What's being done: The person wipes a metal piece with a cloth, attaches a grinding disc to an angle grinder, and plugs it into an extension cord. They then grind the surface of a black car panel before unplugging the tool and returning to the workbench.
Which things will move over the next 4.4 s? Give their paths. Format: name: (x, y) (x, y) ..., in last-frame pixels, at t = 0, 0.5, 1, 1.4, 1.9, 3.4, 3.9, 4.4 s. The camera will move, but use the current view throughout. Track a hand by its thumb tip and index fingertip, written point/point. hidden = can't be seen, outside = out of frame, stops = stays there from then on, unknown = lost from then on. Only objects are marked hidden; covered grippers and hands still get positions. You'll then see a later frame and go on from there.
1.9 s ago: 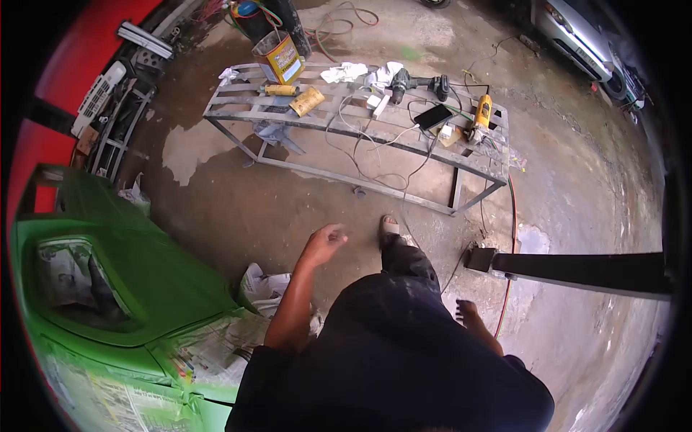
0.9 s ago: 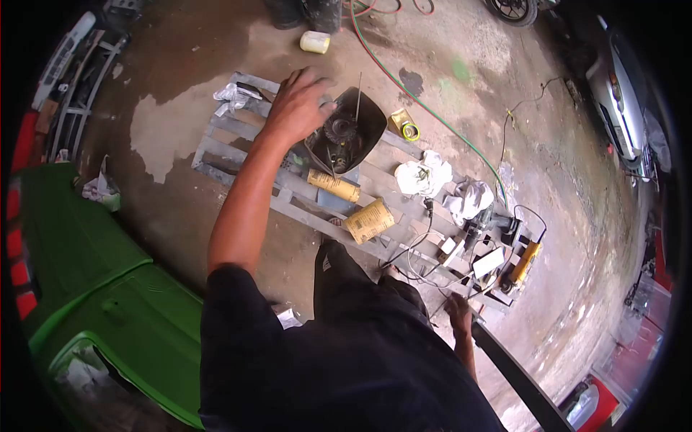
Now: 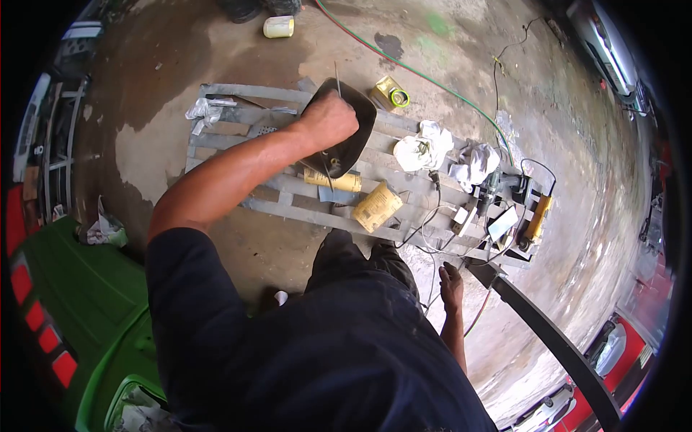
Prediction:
yellow open-top tin can: (344, 135) (344, 135) (344, 135) (344, 135) (344, 135) (308, 125) (311, 126) (332, 126)
red wire cup brush: hidden hidden (265, 96) (258, 154) (281, 160) stops
yellow-handled hammer: hidden hidden (322, 134) (325, 131) (328, 128) (417, 177) stops
left hand: (337, 123)/(336, 121) (346, 118)/(342, 118) (246, 97)/(241, 90) (248, 151)/(249, 148) (269, 144)/(260, 132) (316, 133)/(317, 128) (328, 134)/(328, 129) (319, 113)/(320, 96)
right hand: (442, 268)/(444, 265) (444, 270)/(447, 265) (424, 216)/(428, 199) (335, 148)/(332, 141) (340, 140)/(341, 132) (425, 226)/(425, 214) (453, 284)/(456, 278) (448, 294)/(449, 289)

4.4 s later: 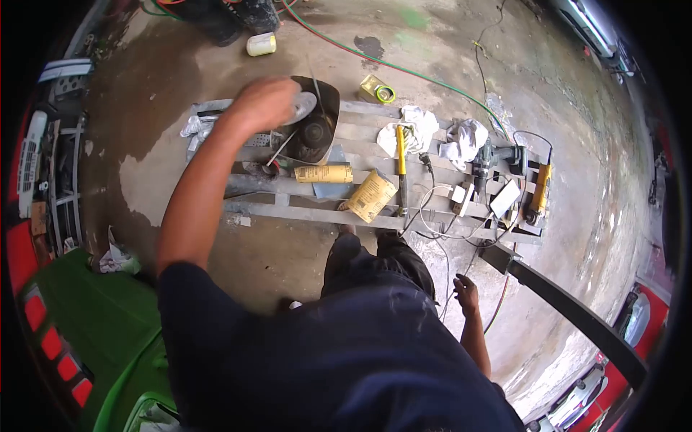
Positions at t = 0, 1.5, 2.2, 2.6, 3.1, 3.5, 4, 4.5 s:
grey round grinding disc: (301, 106) (485, 309) (584, 255) (572, 283) (567, 291) (563, 298) (560, 267) (580, 268)
yellow angle grinder: (541, 192) (556, 214) (576, 326) (568, 330) (538, 337) (553, 305) (564, 281) (608, 277)
left hand: (287, 109)/(287, 95) (487, 311)/(481, 302) (584, 262)/(583, 245) (576, 287)/(570, 272) (550, 309)/(550, 306) (553, 292)/(557, 292) (556, 262)/(554, 265) (578, 271)/(575, 270)
right hand: (454, 280)/(456, 276) (552, 216)/(547, 212) (571, 343)/(574, 316) (578, 328)/(572, 318) (558, 329)/(552, 320) (595, 313)/(609, 281) (584, 282)/(574, 239) (623, 266)/(613, 243)

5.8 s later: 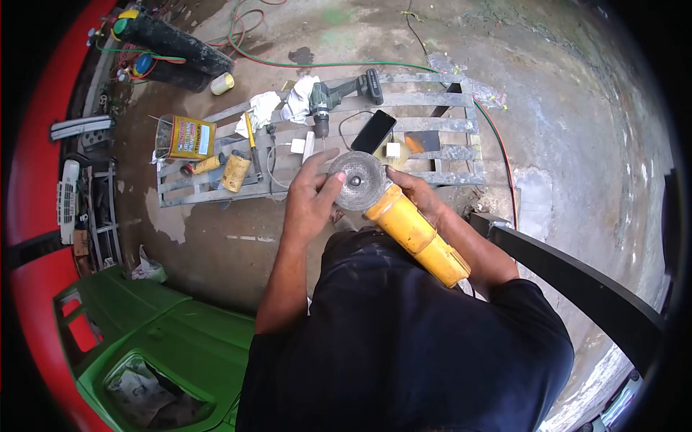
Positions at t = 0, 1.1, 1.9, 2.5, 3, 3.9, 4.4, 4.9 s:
grey round grinding disc: (356, 180) (345, 197) (345, 204) (289, 211) (347, 210) (255, 243) (256, 230) (292, 216)
yellow angle grinder: (409, 227) (405, 235) (405, 240) (404, 242) (407, 245) (406, 246) (466, 210) (466, 221)
left hand: (342, 174)/(336, 155) (323, 195)/(325, 194) (324, 200)/(321, 205) (268, 211)/(282, 196) (335, 208)/(334, 198) (232, 253)/(238, 220) (238, 228)/(249, 221) (284, 207)/(287, 200)
right hand: (388, 170)/(364, 184) (378, 175)/(358, 194) (376, 182)/(357, 197) (377, 186)/(358, 202) (379, 187)/(360, 203) (377, 191)/(361, 209) (478, 156)/(446, 163) (477, 176)/(457, 183)

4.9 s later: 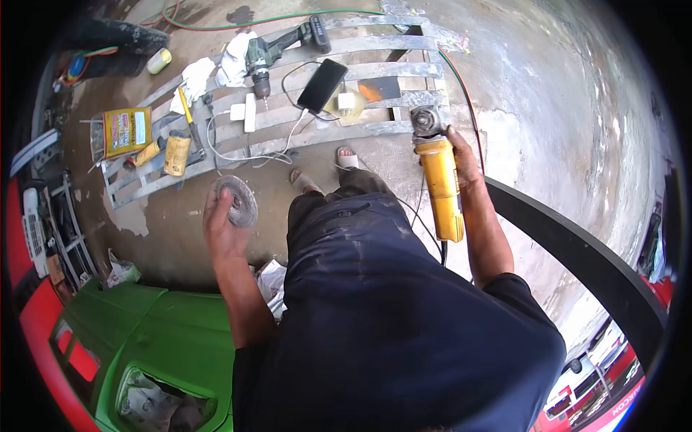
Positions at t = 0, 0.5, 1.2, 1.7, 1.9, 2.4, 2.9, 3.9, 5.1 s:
grey round grinding disc: (237, 201) (253, 174) (222, 162) (211, 163) (213, 156) (313, 123) (344, 110) hidden hidden
yellow angle grinder: (439, 178) (422, 175) (411, 118) (407, 108) (407, 110) (407, 109) (407, 109) (401, 107) (396, 106)
left hand: (225, 193)/(228, 183) (228, 177)/(236, 164) (219, 177)/(234, 159) (212, 178)/(225, 159) (218, 167)/(229, 150) (334, 121)/(334, 122) (367, 120)/(360, 118) (364, 127)/(367, 122) (96, 153)/(99, 150)
right hand: (449, 128)/(425, 135) (424, 129)/(408, 122) (399, 83)/(396, 76) (395, 76)/(397, 71) (393, 76)/(398, 70) (397, 80)/(414, 73) (415, 122)/(431, 108) (404, 133)/(414, 116) (226, 144)/(227, 127)

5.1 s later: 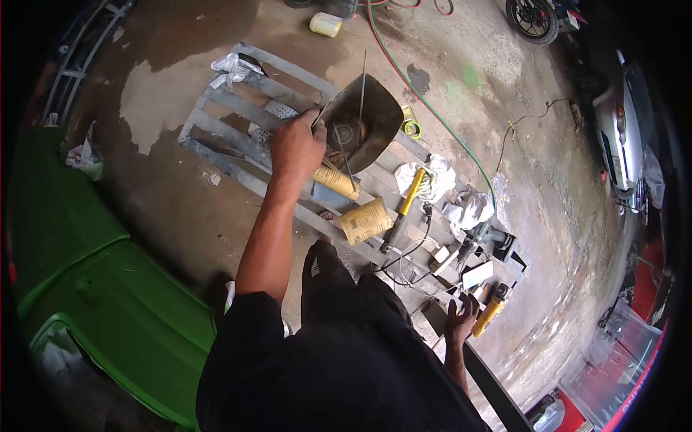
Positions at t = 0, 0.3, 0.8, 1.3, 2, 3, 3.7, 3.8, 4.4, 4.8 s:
yellow open-top tin can: (359, 124) (365, 152) (439, 98) (471, 136) (440, 207) (429, 165) (356, 122) stops
small metal flange nut: hidden hidden hidden hidden hidden hidden (469, 295) (468, 305) (490, 330) (488, 336)
left hand: (322, 122)/(319, 117) (320, 144)/(319, 132) (342, 128)/(333, 102) (407, 175)/(417, 149) (416, 238)/(430, 221) (384, 152)/(390, 138) (337, 104)/(315, 85) (377, 142)/(352, 113) (493, 332)/(490, 325) (490, 338)/(489, 330)
right hand: (452, 303)/(464, 294) (452, 288)/(463, 280) (492, 229)/(492, 208) (424, 189)/(422, 169) (371, 182)/(374, 174) (397, 178)/(397, 171) (473, 308)/(464, 296) (472, 315)/(462, 308) (500, 330)/(497, 320) (493, 302)/(507, 292)

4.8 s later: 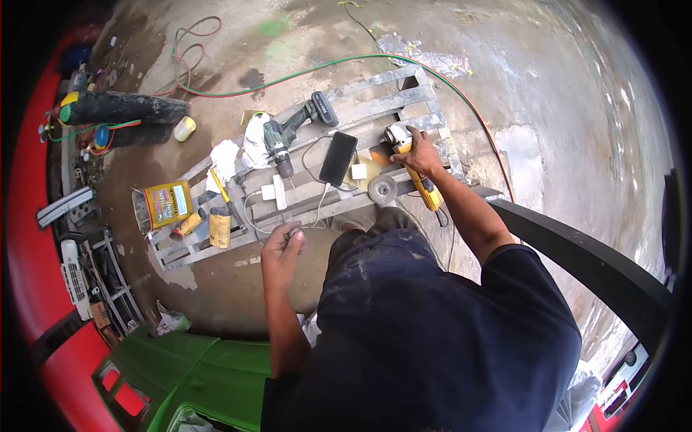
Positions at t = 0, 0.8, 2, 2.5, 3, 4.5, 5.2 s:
yellow angle grinder: (416, 171) (435, 247) (425, 248) (423, 249) (423, 252) (420, 252) (461, 242)
small metal flange nut: (294, 232) (390, 229) (381, 226) (378, 235) (378, 239) (373, 233) (451, 191)
left hand: (299, 233)/(299, 223) (390, 231)/(391, 216) (385, 236)/(378, 217) (383, 244)/(376, 226) (381, 250)/(373, 232) (376, 245)/(367, 229) (363, 208)/(353, 193)
right hand: (394, 159)/(411, 126) (431, 194)/(402, 203) (402, 201)/(384, 214) (396, 202)/(379, 218) (393, 207)/(375, 221) (386, 211)/(375, 224) (471, 192)/(442, 199)

